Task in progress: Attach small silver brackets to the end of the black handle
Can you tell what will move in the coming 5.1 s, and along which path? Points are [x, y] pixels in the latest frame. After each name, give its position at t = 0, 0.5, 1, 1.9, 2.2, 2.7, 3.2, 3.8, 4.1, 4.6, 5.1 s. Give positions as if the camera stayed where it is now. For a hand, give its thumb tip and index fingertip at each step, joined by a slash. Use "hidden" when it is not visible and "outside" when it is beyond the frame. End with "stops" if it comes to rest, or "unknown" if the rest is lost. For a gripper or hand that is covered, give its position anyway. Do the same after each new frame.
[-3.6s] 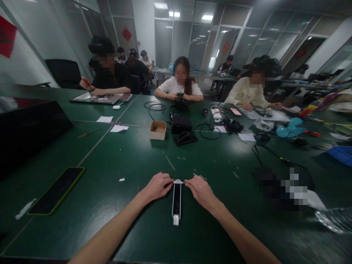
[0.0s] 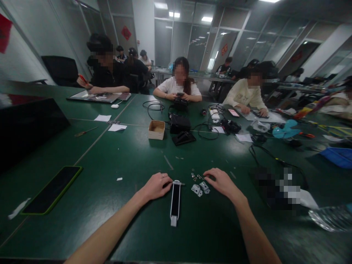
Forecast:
right hand: [206, 177]/[204, 176] [206, 181]/[206, 183] [198, 177]/[195, 176] [187, 185]/[185, 184] [187, 187]/[184, 185] [184, 186]/[183, 185] [213, 166]/[214, 167] [235, 171]/[240, 177] [242, 175]/[246, 180] [242, 176]/[246, 181] [210, 176]/[211, 175]

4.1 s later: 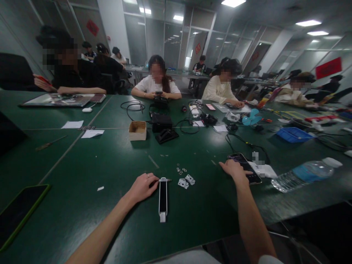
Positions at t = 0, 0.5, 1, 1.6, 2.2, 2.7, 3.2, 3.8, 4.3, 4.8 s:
right hand: [221, 162]/[225, 166] [221, 163]/[224, 167] [194, 168]/[195, 167] [185, 169]/[185, 170] [191, 169]/[189, 169] [189, 174]/[189, 174] [186, 174]/[184, 173] [157, 182]/[158, 180] [156, 181]/[158, 178] [171, 178]/[170, 177]

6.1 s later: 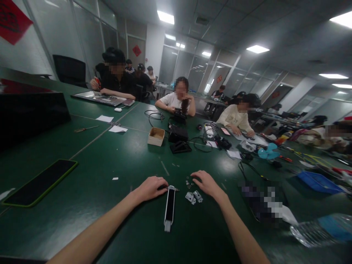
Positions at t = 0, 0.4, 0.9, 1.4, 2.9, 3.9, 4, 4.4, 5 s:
left hand: [166, 190]/[168, 187] [166, 190]/[167, 188] [166, 190]/[167, 188] [167, 186]/[169, 179] [166, 189]/[167, 187] [165, 189]/[166, 184] [164, 189]/[166, 184] [167, 185]/[169, 180] [163, 186]/[164, 185]
right hand: [194, 179]/[191, 177] [190, 178]/[189, 179] [189, 177]/[188, 178] [179, 178]/[176, 179] [178, 191]/[177, 190] [193, 184]/[193, 184] [193, 185]/[192, 186] [186, 183]/[185, 182] [175, 189]/[173, 188]

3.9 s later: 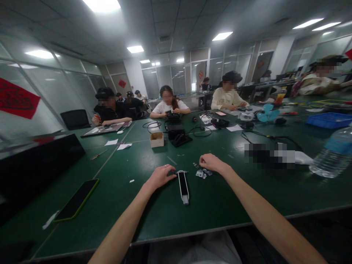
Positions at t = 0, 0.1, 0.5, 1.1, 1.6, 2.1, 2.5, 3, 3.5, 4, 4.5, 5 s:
right hand: [201, 165]/[201, 166] [201, 166]/[201, 167] [191, 163]/[190, 163] [182, 170]/[180, 171] [186, 173]/[186, 173] [185, 173]/[184, 173] [187, 175]/[185, 172] [187, 174]/[187, 173] [186, 174]/[187, 173] [199, 159]/[198, 159] [196, 163]/[197, 164] [199, 164]/[197, 164]

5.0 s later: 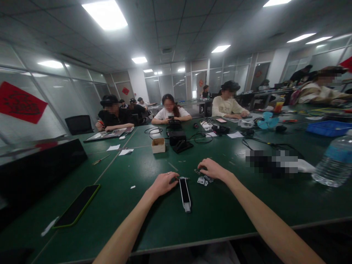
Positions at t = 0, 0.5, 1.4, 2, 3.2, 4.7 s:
left hand: [177, 182]/[179, 178] [177, 182]/[179, 178] [179, 179]/[180, 178] [171, 181]/[172, 181] [176, 182]/[175, 180] [177, 183]/[178, 179]
right hand: [201, 171]/[199, 170] [200, 172]/[201, 174] [182, 177]/[181, 177] [188, 178]/[188, 178] [188, 180]/[188, 180] [195, 172]/[198, 172]

